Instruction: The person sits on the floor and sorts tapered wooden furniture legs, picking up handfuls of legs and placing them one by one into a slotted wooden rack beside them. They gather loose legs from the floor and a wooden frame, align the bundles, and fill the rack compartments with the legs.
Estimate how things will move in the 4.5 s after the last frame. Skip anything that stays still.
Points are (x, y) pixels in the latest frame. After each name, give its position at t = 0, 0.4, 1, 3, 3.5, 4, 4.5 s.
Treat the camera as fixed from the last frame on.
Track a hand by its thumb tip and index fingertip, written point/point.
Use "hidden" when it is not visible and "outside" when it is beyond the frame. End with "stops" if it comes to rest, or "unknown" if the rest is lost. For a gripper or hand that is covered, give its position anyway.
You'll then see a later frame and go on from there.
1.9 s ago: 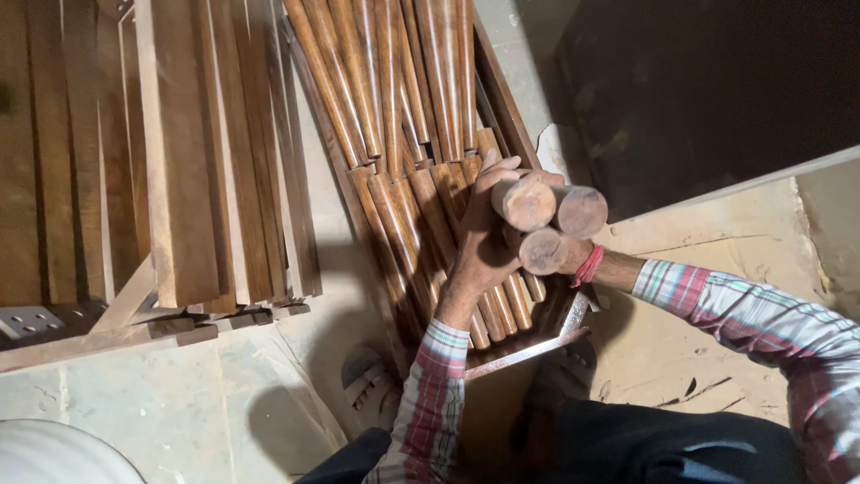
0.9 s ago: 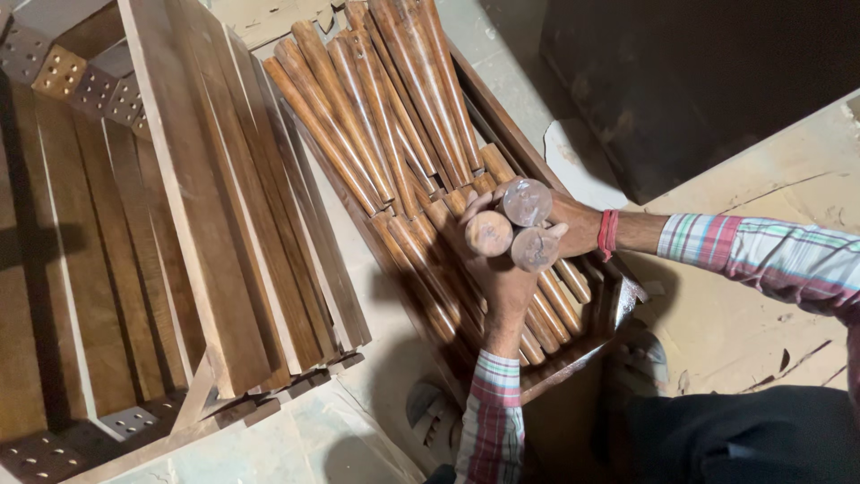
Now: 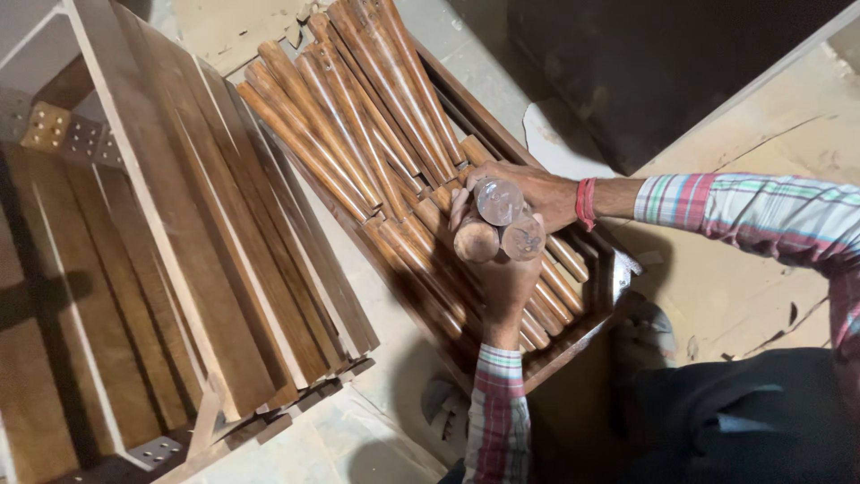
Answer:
bundle of three tapered wooden legs: (499, 226) (507, 223) (448, 188) hidden hidden hidden hidden
pair of tapered wooden legs: hidden hidden hidden (448, 212) (485, 222) (495, 233) (455, 177)
left hand: (542, 226)/(500, 203) (539, 229)/(507, 209) (502, 203)/(437, 197) (377, 194)/(355, 184) (502, 217)/(446, 221) (519, 210)/(460, 229) (499, 197)/(435, 181)
right hand: (507, 252)/(469, 187) (517, 251)/(473, 191) (488, 219)/(472, 166) unknown

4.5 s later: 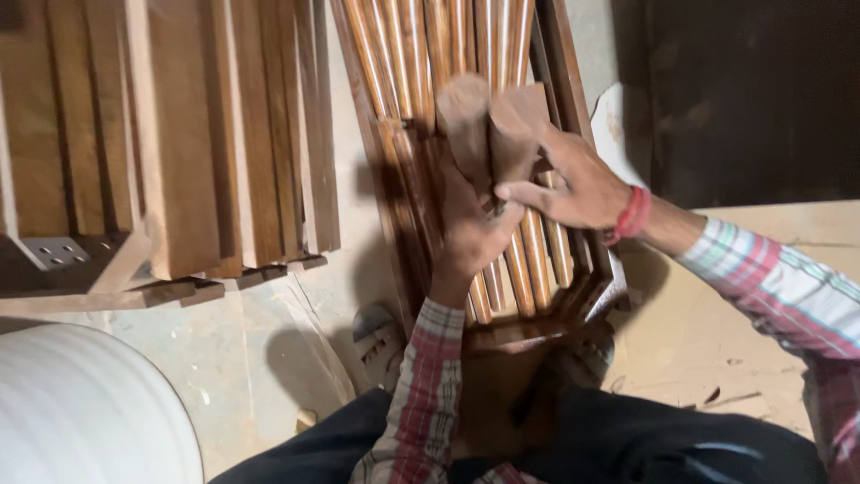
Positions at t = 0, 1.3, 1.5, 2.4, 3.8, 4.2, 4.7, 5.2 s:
pair of tapered wooden legs: (490, 155) (506, 193) (508, 191) (505, 191) (527, 201) (510, 214) (506, 195) (501, 189)
left hand: (520, 194)/(462, 137) (528, 213)/(502, 167) (526, 212)/(499, 161) (504, 205)/(485, 153) (532, 220)/(522, 178) (529, 231)/(515, 194) (502, 206)/(494, 172) (489, 192)/(487, 158)
right hand: (505, 196)/(500, 115) (530, 205)/(513, 161) (530, 197)/(515, 157) (527, 192)/(511, 151) (517, 217)/(526, 171) (519, 208)/(525, 190) (505, 198)/(516, 171) (494, 218)/(504, 165)

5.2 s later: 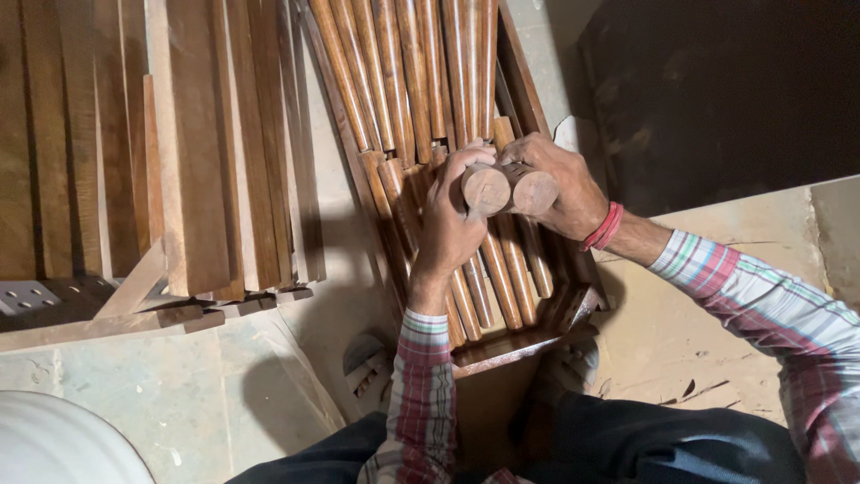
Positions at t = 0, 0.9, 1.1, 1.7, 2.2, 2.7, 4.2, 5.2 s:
pair of tapered wooden legs: (504, 184) (397, 148) (412, 132) (351, 44) (358, 48) (366, 84) hidden hidden
left hand: (489, 192)/(488, 159) (414, 128)/(390, 113) (430, 116)/(377, 118) (361, 31)/outside (371, 45)/(327, 15) (367, 120)/(341, 103) (472, 265)/(441, 271) (547, 281)/(497, 269)
right hand: (499, 211)/(505, 163) (451, 209)/(438, 145) (443, 210)/(438, 158) (405, 185)/(394, 147) (425, 186)/(414, 158) (502, 172)/(492, 158) (470, 294)/(456, 272) (516, 252)/(541, 236)

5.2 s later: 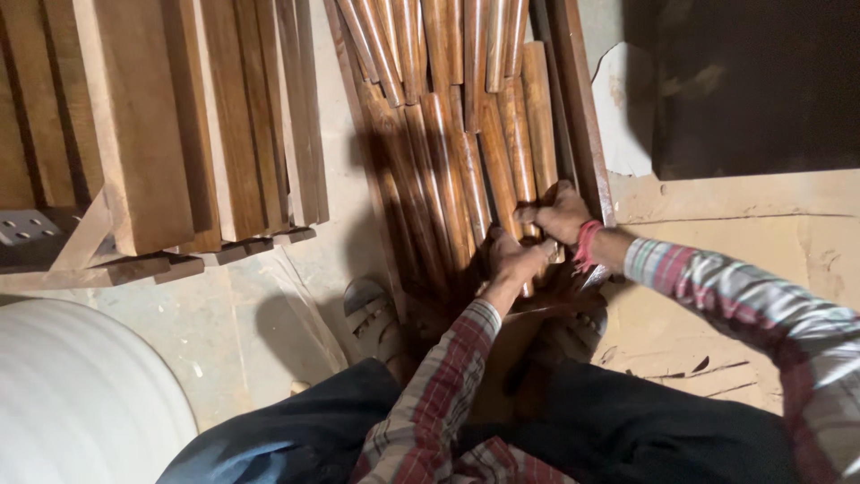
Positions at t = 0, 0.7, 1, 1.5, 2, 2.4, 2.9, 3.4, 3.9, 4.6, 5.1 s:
bundle of three tapered wooden legs: (531, 161) (547, 194) (558, 214) (558, 177) (567, 203) (558, 241) (552, 235) (560, 229) (522, 228) (523, 219) (529, 214)
left hand: (550, 248)/(498, 228) (555, 214)/(536, 209) (534, 202)/(541, 194) (553, 210)/(543, 176) (556, 228)/(556, 171) (543, 257)/(563, 201) (544, 267)/(556, 207) (555, 256)/(561, 197) (530, 253)/(531, 193) (526, 238)/(526, 174) (527, 234)/(538, 172)
right hand: (519, 213)/(553, 195) (541, 204)/(540, 201) (557, 236)/(552, 216) (539, 260)/(568, 205) (547, 225)/(549, 202) (548, 253)/(551, 198) (548, 249)/(553, 186) (561, 239)/(558, 176) (529, 236)/(541, 175) (521, 216)/(535, 165) (526, 215)/(525, 171)

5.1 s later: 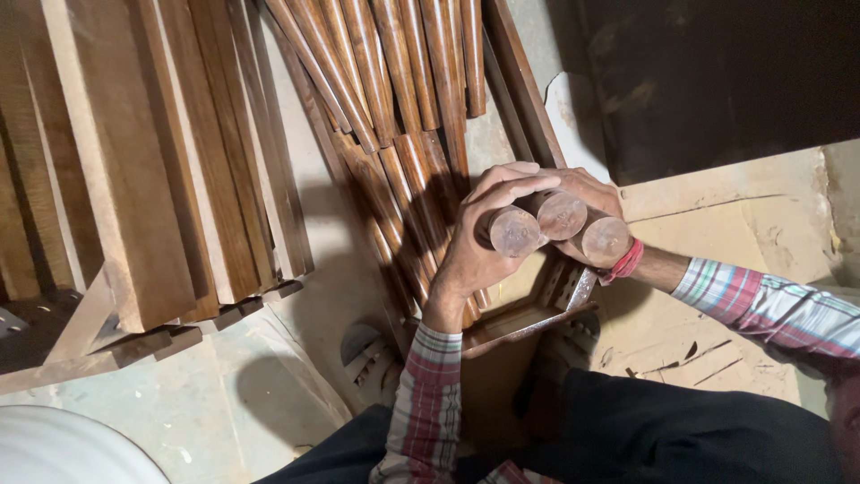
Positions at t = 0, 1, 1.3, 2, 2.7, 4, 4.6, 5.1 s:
bundle of three tapered wooden legs: (551, 223) (486, 53) (486, 70) (494, 123) stops
pair of tapered wooden legs: hidden hidden hidden (436, 206) (447, 214) (502, 217) (476, 158) (506, 185)
tapered wooden leg: hidden hidden hidden (458, 206) (470, 224) (544, 219) (522, 146) (568, 197)
left hand: (545, 244)/(552, 184) (497, 131)/(468, 88) (469, 126)/(465, 93) (435, 189)/(418, 165) (467, 211)/(447, 221) (500, 200)/(468, 185) (491, 192)/(446, 170) (507, 216)/(498, 205)
right hand: (535, 228)/(531, 187) (499, 97)/(513, 31) (491, 115)/(511, 48) (460, 228)/(466, 211) (467, 224)/(461, 215) (539, 251)/(523, 246) (505, 217)/(496, 192) (519, 232)/(510, 227)

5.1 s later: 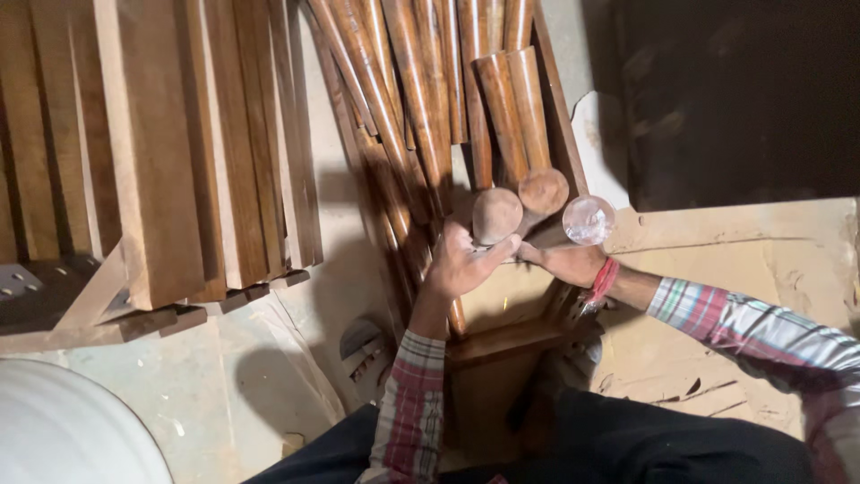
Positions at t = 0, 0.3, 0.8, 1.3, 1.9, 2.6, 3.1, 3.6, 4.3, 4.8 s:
pair of tapered wooden legs: (517, 208) (515, 252) (525, 294) (507, 307) (494, 306) (465, 288) (484, 284) (506, 264) (500, 267) (455, 198)
tapered wooden leg: (580, 226) (580, 264) (614, 303) (596, 317) (582, 318) (623, 247) (699, 167) (707, 159) (654, 159) (556, 161)
left hand: (514, 242)/(507, 230) (533, 282)/(537, 227) (537, 350)/(563, 277) (520, 329)/(554, 286) (521, 343)/(536, 285) (499, 284)/(493, 236) (521, 289)/(506, 267) (539, 284)/(538, 231) (524, 282)/(521, 227) (478, 174)/(464, 148)
right hand: (527, 255)/(518, 249) (524, 278)/(524, 240) (553, 303)/(533, 244) (542, 320)/(528, 237) (532, 309)/(526, 238) (569, 240)/(593, 198) (632, 153)/(677, 109) (620, 170)/(686, 139) (568, 186)/(598, 172) (533, 98)/(560, 93)

